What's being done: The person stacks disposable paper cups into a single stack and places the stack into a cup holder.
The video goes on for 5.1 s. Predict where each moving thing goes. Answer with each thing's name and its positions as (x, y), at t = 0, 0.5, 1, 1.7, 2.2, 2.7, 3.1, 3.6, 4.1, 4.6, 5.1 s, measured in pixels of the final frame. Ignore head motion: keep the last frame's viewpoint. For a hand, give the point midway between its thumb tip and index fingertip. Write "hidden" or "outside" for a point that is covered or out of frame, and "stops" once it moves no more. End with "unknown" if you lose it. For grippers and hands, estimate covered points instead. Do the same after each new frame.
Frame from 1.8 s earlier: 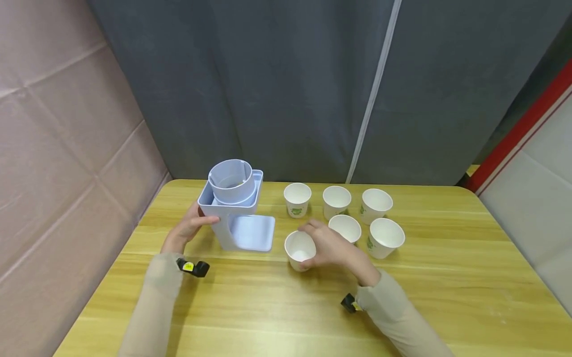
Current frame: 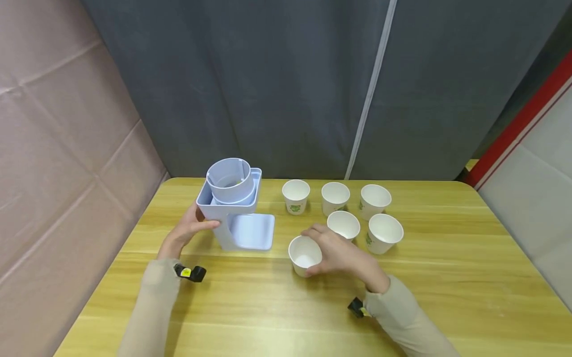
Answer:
left hand: (217, 208) (205, 224) (205, 245) (234, 254) (266, 253) (288, 251) (297, 255) (303, 257) stops
right hand: (303, 257) (303, 256) (311, 247) (347, 234) (375, 227) (389, 228) (389, 229) (386, 231) stops

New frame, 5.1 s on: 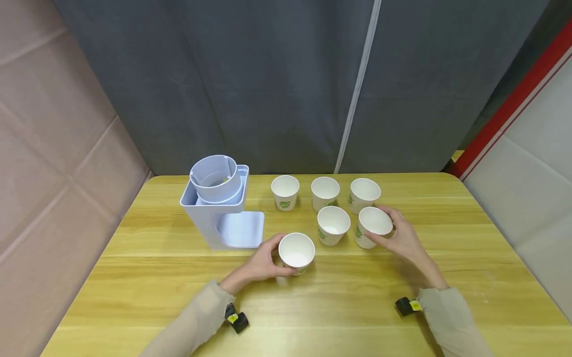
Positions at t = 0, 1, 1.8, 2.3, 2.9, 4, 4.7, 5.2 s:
white paper cup: (374, 226) (379, 224) (353, 216) (314, 217) (299, 236) (295, 250) stops
right hand: (375, 223) (378, 222) (353, 212) (314, 217) (298, 234) (292, 252) (293, 252) (304, 238)

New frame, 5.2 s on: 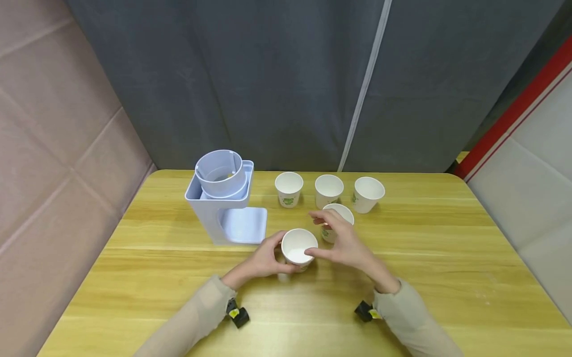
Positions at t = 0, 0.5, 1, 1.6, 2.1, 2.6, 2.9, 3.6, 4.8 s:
right hand: (308, 235) (336, 219) (347, 216) (345, 221) (341, 222) (338, 221) (338, 222) (336, 220) (336, 217)

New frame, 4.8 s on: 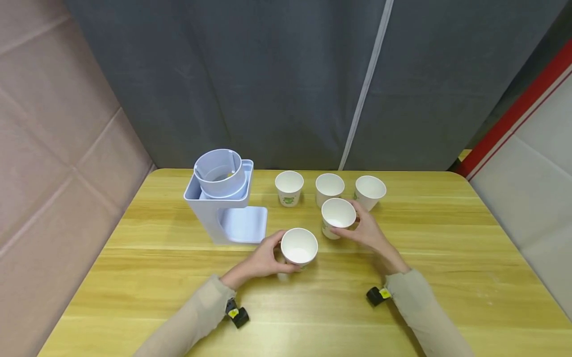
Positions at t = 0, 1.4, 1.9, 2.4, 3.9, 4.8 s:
white paper cup: (338, 217) (320, 213) (306, 224) (302, 234) (299, 245) (298, 245)
right hand: (337, 217) (317, 215) (303, 225) (299, 236) (296, 246) (300, 240)

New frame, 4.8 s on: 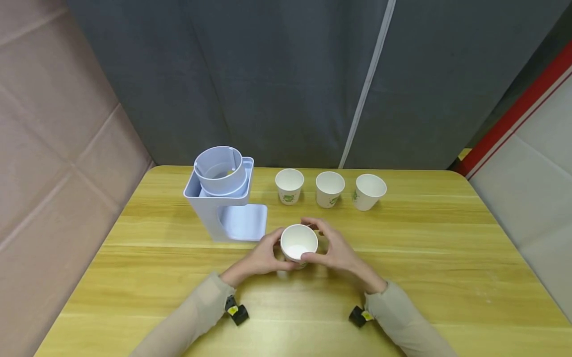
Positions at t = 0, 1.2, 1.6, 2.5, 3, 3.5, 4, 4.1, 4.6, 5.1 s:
right hand: (300, 238) (372, 195) (386, 188) (376, 183) (371, 183) (371, 184) (370, 184) (371, 185) (376, 185) (371, 188)

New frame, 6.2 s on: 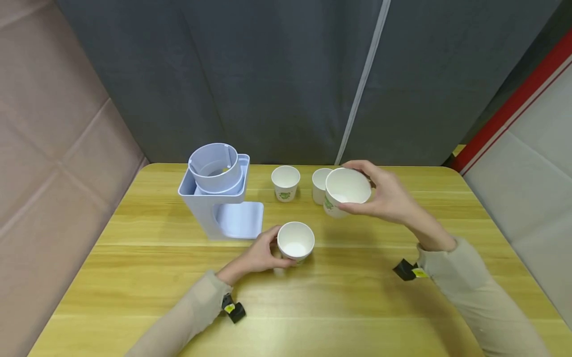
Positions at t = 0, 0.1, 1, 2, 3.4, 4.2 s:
white paper cup: (296, 241) (296, 241) (295, 249) (295, 255) hidden hidden
white paper cup: (346, 191) (342, 193) (304, 220) (296, 235) stops
right hand: (343, 188) (339, 190) (298, 221) (291, 235) (290, 242) (295, 233)

